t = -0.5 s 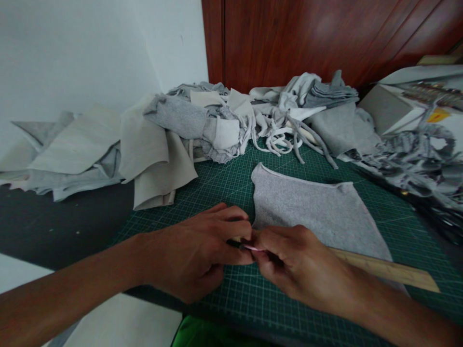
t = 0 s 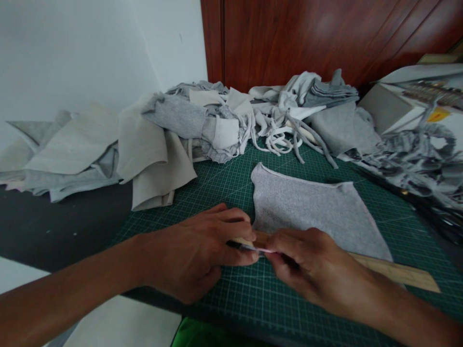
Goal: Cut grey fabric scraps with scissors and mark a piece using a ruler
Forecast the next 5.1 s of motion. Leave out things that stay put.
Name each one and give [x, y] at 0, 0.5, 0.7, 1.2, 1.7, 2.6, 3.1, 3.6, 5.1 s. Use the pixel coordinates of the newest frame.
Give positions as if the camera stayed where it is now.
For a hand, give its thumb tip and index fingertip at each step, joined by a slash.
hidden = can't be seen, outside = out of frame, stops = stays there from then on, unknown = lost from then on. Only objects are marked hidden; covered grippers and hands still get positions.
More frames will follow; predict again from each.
pink tailor's chalk: [265, 251] [268, 252] [276, 253] [278, 254] [293, 257] [296, 236] [293, 247] [292, 252] [311, 259]
left hand: [216, 261]/[268, 271] [217, 265]/[270, 271] [218, 266]/[272, 272] [217, 265]/[270, 269] [223, 266]/[262, 268] [246, 273]/[292, 270] [246, 280]/[288, 276] [248, 277]/[293, 278] unknown
right hand: [270, 258]/[263, 263] [276, 262]/[264, 264] [280, 262]/[265, 260] [283, 263]/[270, 262] [295, 262]/[288, 266] [300, 234]/[301, 247] [294, 253]/[291, 260] [293, 259]/[287, 261] [318, 266]/[313, 276]

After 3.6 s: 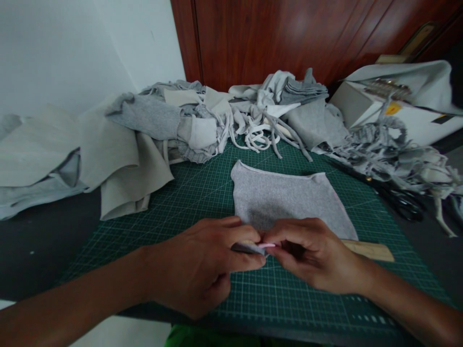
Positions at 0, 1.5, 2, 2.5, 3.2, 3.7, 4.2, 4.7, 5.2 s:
pink tailor's chalk: [268, 246] [285, 250] [292, 251] [296, 246] [293, 245] [296, 249] [313, 250] [322, 251] [318, 236]
right hand: [269, 252]/[263, 255] [292, 256]/[286, 266] [300, 255]/[294, 264] [298, 253]/[302, 259] [298, 249]/[291, 256] [303, 253]/[293, 259] [320, 255]/[310, 262] [326, 255]/[317, 260] [318, 238]/[323, 245]

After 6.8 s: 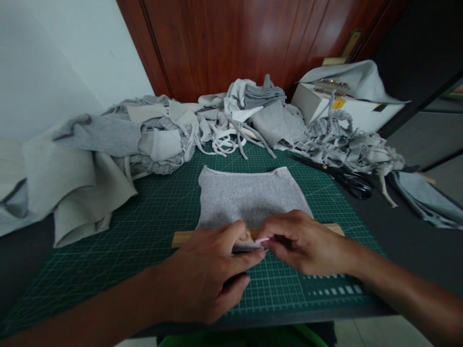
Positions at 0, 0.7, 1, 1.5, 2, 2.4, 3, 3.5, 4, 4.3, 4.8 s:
pink tailor's chalk: [263, 240] [261, 241] [289, 239] [288, 226] [287, 229] [287, 235] [299, 237] [282, 240] [303, 227] [296, 214] [296, 212]
left hand: [242, 276]/[266, 255] [242, 276]/[266, 255] [241, 276]/[263, 256] [251, 268]/[264, 260] [267, 272]/[287, 253] [265, 272]/[288, 256] [266, 273]/[288, 255] [266, 273]/[287, 255] [264, 271]/[288, 255] [268, 269]/[282, 259] [285, 273]/[303, 253]
right hand: [270, 243]/[263, 251] [270, 244]/[263, 255] [294, 242]/[286, 249] [287, 229]/[293, 235] [286, 231]/[293, 238] [288, 240]/[289, 244] [306, 240]/[298, 247] [290, 244]/[283, 251] [302, 228]/[308, 235] [294, 215]/[299, 216] [298, 216]/[301, 216]

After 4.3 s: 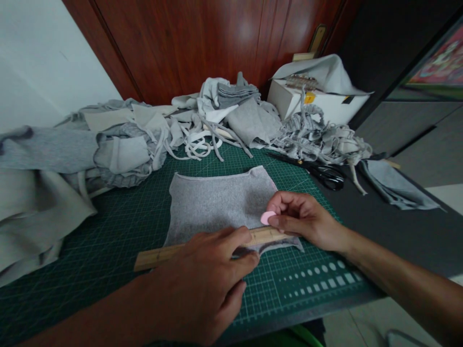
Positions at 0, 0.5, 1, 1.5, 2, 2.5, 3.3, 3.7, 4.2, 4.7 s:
pink tailor's chalk: [268, 218] [267, 217] [272, 241] [302, 234] [290, 237] [309, 230] [273, 248] [275, 246] hidden hidden
wooden ruler: [231, 241] [230, 242] [230, 243] [232, 241] [232, 241] [231, 241] [229, 245] [230, 247] [143, 249] [109, 271]
left hand: [242, 281]/[258, 267] [260, 282]/[279, 258] [256, 282]/[276, 258] [256, 282]/[278, 257] [256, 282]/[279, 257] [255, 282]/[275, 257] [245, 250]/[255, 257] [234, 256]/[232, 249] [155, 242]/[164, 231] [134, 251]/[122, 257]
right hand: [264, 220]/[272, 220] [268, 221]/[274, 220] [279, 244]/[274, 252] [307, 235]/[300, 240] [294, 239]/[288, 248] [311, 233]/[306, 240] [279, 253]/[270, 256] [275, 249]/[275, 256] unknown

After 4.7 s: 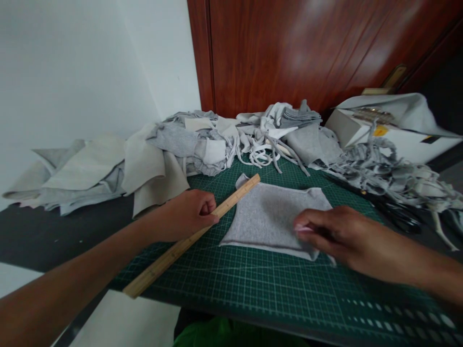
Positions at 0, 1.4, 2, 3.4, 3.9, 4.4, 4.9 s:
wooden ruler: [203, 227] [214, 223] [218, 224] [263, 232] [263, 237] stops
grey rectangular fabric piece: hidden [288, 221] [292, 222] [298, 224] stops
left hand: [219, 218]/[209, 220] [230, 212]/[220, 207] [234, 208]/[226, 196] [270, 225]/[267, 197] [263, 224]/[267, 213] [263, 227]/[268, 217] [265, 245]/[267, 223]

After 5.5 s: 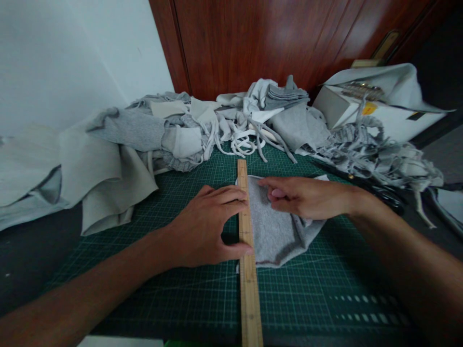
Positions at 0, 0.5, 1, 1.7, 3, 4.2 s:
pink tailor's chalk: [278, 194] [265, 189] [261, 189] [254, 236] [255, 216] [258, 165]
right hand: [267, 207]/[252, 186] [253, 196]/[266, 194] [255, 190]/[261, 188] [254, 238]/[255, 232] [254, 213]/[252, 198] [256, 165]/[261, 155]

